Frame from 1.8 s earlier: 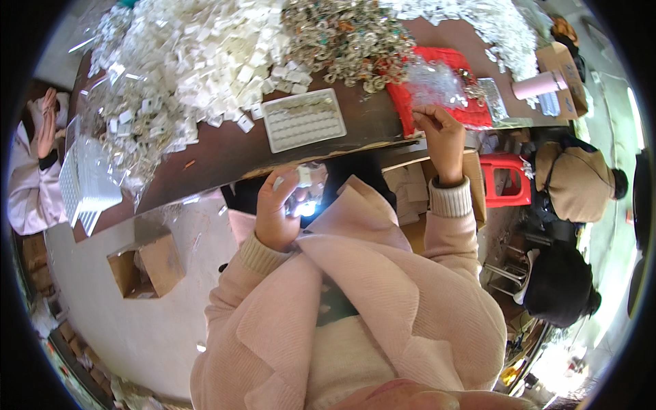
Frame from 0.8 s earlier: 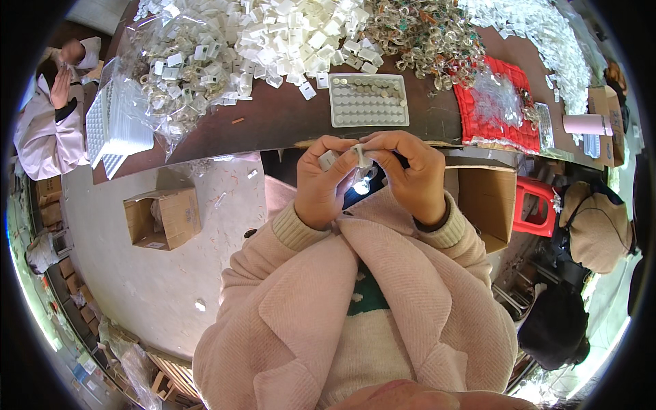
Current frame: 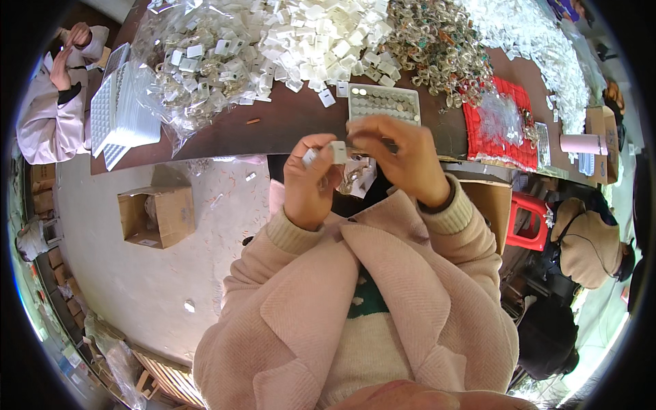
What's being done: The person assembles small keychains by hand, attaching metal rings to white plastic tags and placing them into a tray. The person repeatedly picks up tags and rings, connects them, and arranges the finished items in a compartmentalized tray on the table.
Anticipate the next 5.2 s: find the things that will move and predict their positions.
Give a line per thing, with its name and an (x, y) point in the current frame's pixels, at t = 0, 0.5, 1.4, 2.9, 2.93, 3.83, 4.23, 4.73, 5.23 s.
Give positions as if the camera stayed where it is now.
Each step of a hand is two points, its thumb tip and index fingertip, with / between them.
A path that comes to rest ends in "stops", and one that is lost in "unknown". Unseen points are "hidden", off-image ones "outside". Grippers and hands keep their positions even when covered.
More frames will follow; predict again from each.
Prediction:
assembled white LED tag: (310, 157) (285, 150) hidden hidden hidden hidden hidden hidden hidden
assembled white LED tag: (337, 153) (305, 151) hidden (322, 169) (322, 169) (315, 167) (325, 161) (324, 155) (323, 153)
white hinged plastic case: (327, 97) (314, 96) (362, 154) (349, 143) (348, 143) (338, 138) (350, 136) (347, 132) (348, 130)
small circuit board with coiled LED wire: hidden hidden (442, 111) (360, 156) (360, 156) (350, 155) (357, 153) (354, 158) (354, 158)
left hand: (326, 148)/(329, 139) (292, 137)/(301, 136) (350, 160)/(355, 156) (355, 163)/(340, 146) (355, 163)/(340, 146) (342, 157)/(331, 145) (346, 157)/(341, 146) (341, 148)/(338, 139) (342, 144)/(339, 135)
right hand: (362, 139)/(357, 130) (328, 106)/(332, 93) (448, 113)/(442, 104) (374, 166)/(371, 150) (373, 168)/(369, 151) (361, 165)/(360, 146) (379, 157)/(379, 143) (415, 116)/(416, 108) (406, 117)/(408, 110)

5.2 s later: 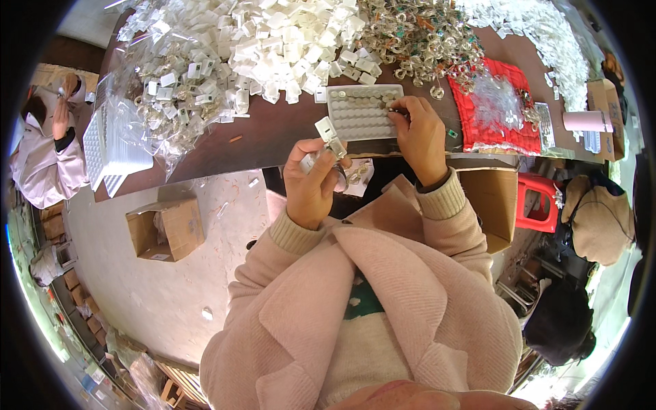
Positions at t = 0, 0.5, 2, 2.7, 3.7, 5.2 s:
assembled white LED tag: (308, 163) (310, 166) (316, 172) (315, 188) hidden hidden
white hinged plastic case: (330, 136) (337, 139) (348, 149) (352, 168) (338, 164) (359, 169)
small circuit board with coiled LED wire: (339, 164) (350, 176) (359, 183) (360, 207) (343, 198) (358, 208)
left hand: (325, 152)/(321, 143) (333, 156)/(327, 144) (335, 163)/(337, 152) (339, 176)/(338, 171) (320, 151)/(330, 140) (347, 166)/(352, 159)
right hand: (392, 114)/(394, 106) (358, 158)/(349, 145) (367, 153)/(362, 145) (368, 190)/(359, 181) (353, 169)/(349, 162) (367, 187)/(368, 171)

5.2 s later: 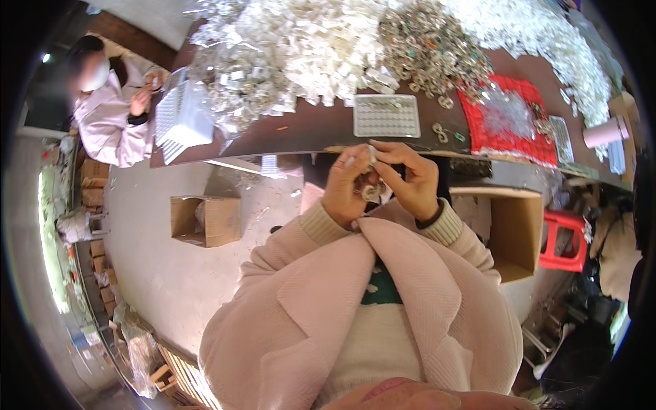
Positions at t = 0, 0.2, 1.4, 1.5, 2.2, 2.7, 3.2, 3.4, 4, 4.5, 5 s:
white hinged plastic case: (371, 154) (355, 142) hidden hidden hidden hidden hidden hidden hidden hidden hidden
small circuit board with coiled LED wire: (370, 189) (351, 171) hidden hidden hidden hidden hidden hidden hidden hidden hidden
green circuit board with coiled LED wire: (447, 133) (447, 133) (432, 139) (410, 150) (379, 155) (379, 138) (400, 135) (395, 136) (382, 150) (372, 146) (363, 148)
white hinged plastic case: hidden hidden hidden hidden hidden hidden hidden (339, 79) (375, 135) (359, 138) (352, 135)
left hand: (362, 151)/(369, 148) (344, 135)/(346, 133) (395, 159)/(399, 147) (405, 159)/(406, 143) (370, 156)/(377, 152) (362, 127)/(368, 127) (351, 87)/(346, 85) (343, 81)/(340, 75) (366, 149)/(368, 135) (364, 155)/(354, 144) (358, 154)/(347, 143)
right hand: (377, 167)/(377, 153) (384, 168)/(381, 151) (440, 148)/(444, 133) (426, 156)/(426, 138) (390, 165)/(384, 144) (395, 150)/(390, 133) (406, 143)/(407, 133) (404, 146)/(405, 136) (390, 152)/(390, 140) (384, 149)/(382, 137) (373, 159)/(369, 141)

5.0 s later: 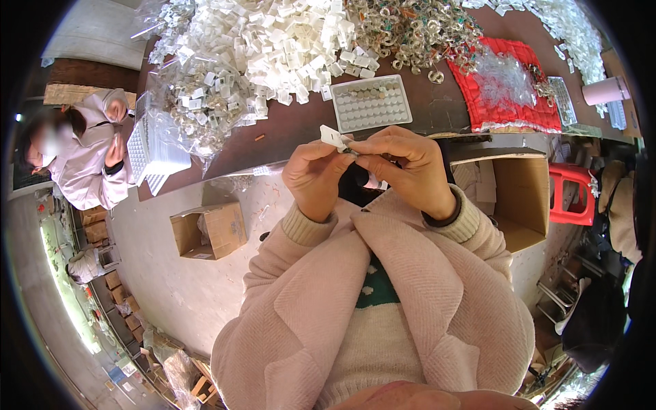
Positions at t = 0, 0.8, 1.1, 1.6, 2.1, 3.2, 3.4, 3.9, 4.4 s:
white hinged plastic case: (335, 139) (328, 134) (325, 127) (326, 122) (332, 121) (339, 121) (340, 120) (341, 119) (336, 124)
left hand: (346, 158)/(330, 149) (332, 155)/(322, 148) (323, 144)/(318, 136) (321, 136)/(320, 128) (327, 137)/(324, 126) (335, 135)/(336, 127) (332, 132)/(333, 124) (336, 134)/(335, 125) (330, 140)/(331, 132)
right hand: (364, 163)/(355, 145) (353, 158)/(360, 142) (353, 155)/(348, 136) (386, 97)/(383, 87) (391, 98)/(386, 89) (357, 135)/(342, 124) (376, 104)/(367, 92) (365, 118)/(359, 112) (350, 150)/(343, 133)

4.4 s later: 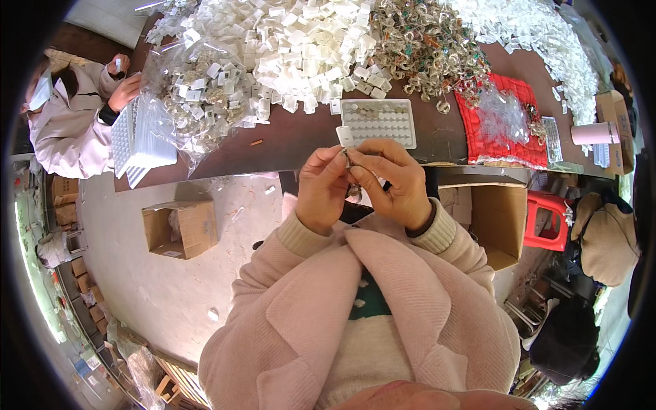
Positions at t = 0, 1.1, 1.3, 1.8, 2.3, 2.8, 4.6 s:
green circuit board with coiled LED wire: (353, 179) (351, 188) (352, 189) (368, 187) (372, 186) stops
white hinged plastic case: (345, 141) (348, 160) (350, 161) (373, 163) (380, 163) (381, 168) (363, 157)
left hand: (335, 156)/(337, 148) (332, 157)/(354, 140) (334, 157)/(357, 141) (359, 156)/(372, 156) (368, 159)/(376, 150) (367, 169)/(373, 157) (375, 156)/(383, 140)
right hand: (358, 170)/(354, 152) (359, 170)/(357, 164) (361, 168)/(358, 160) (452, 154)/(455, 144) (474, 147)/(477, 144) (394, 167)/(395, 160) (417, 170)/(411, 167)

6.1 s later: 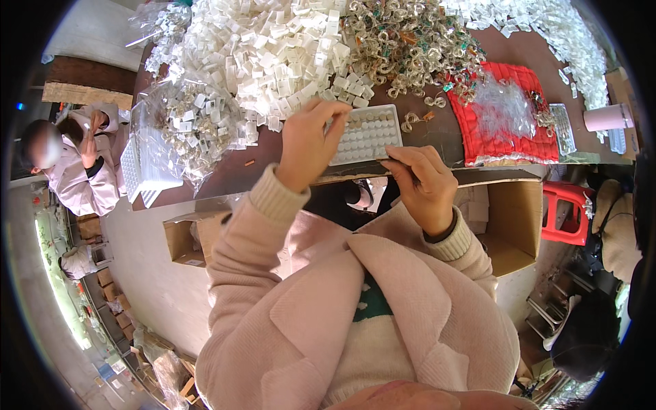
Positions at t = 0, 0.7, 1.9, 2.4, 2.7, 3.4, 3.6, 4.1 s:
green circuit board with coiled LED wire: (386, 159) (389, 148) (349, 173) (329, 171) (331, 181) (331, 189) stops
white hinged plastic case: hidden (345, 108) (330, 154) (321, 152) (317, 152) (321, 151) (325, 154) (326, 149)
left hand: (341, 120)/(341, 113) (345, 128)/(338, 113) (335, 174)/(322, 162) (319, 169)/(319, 161) (311, 166)/(313, 158) (316, 170)/(316, 156) (320, 169)/(323, 157) (320, 162)/(324, 153)
right hand: (389, 163)/(391, 150) (398, 156)/(399, 145) (354, 175)/(359, 161) (345, 181)/(338, 168) (366, 132)/(361, 122) (337, 167)/(329, 159) (343, 165)/(331, 155) (348, 148)/(337, 140)

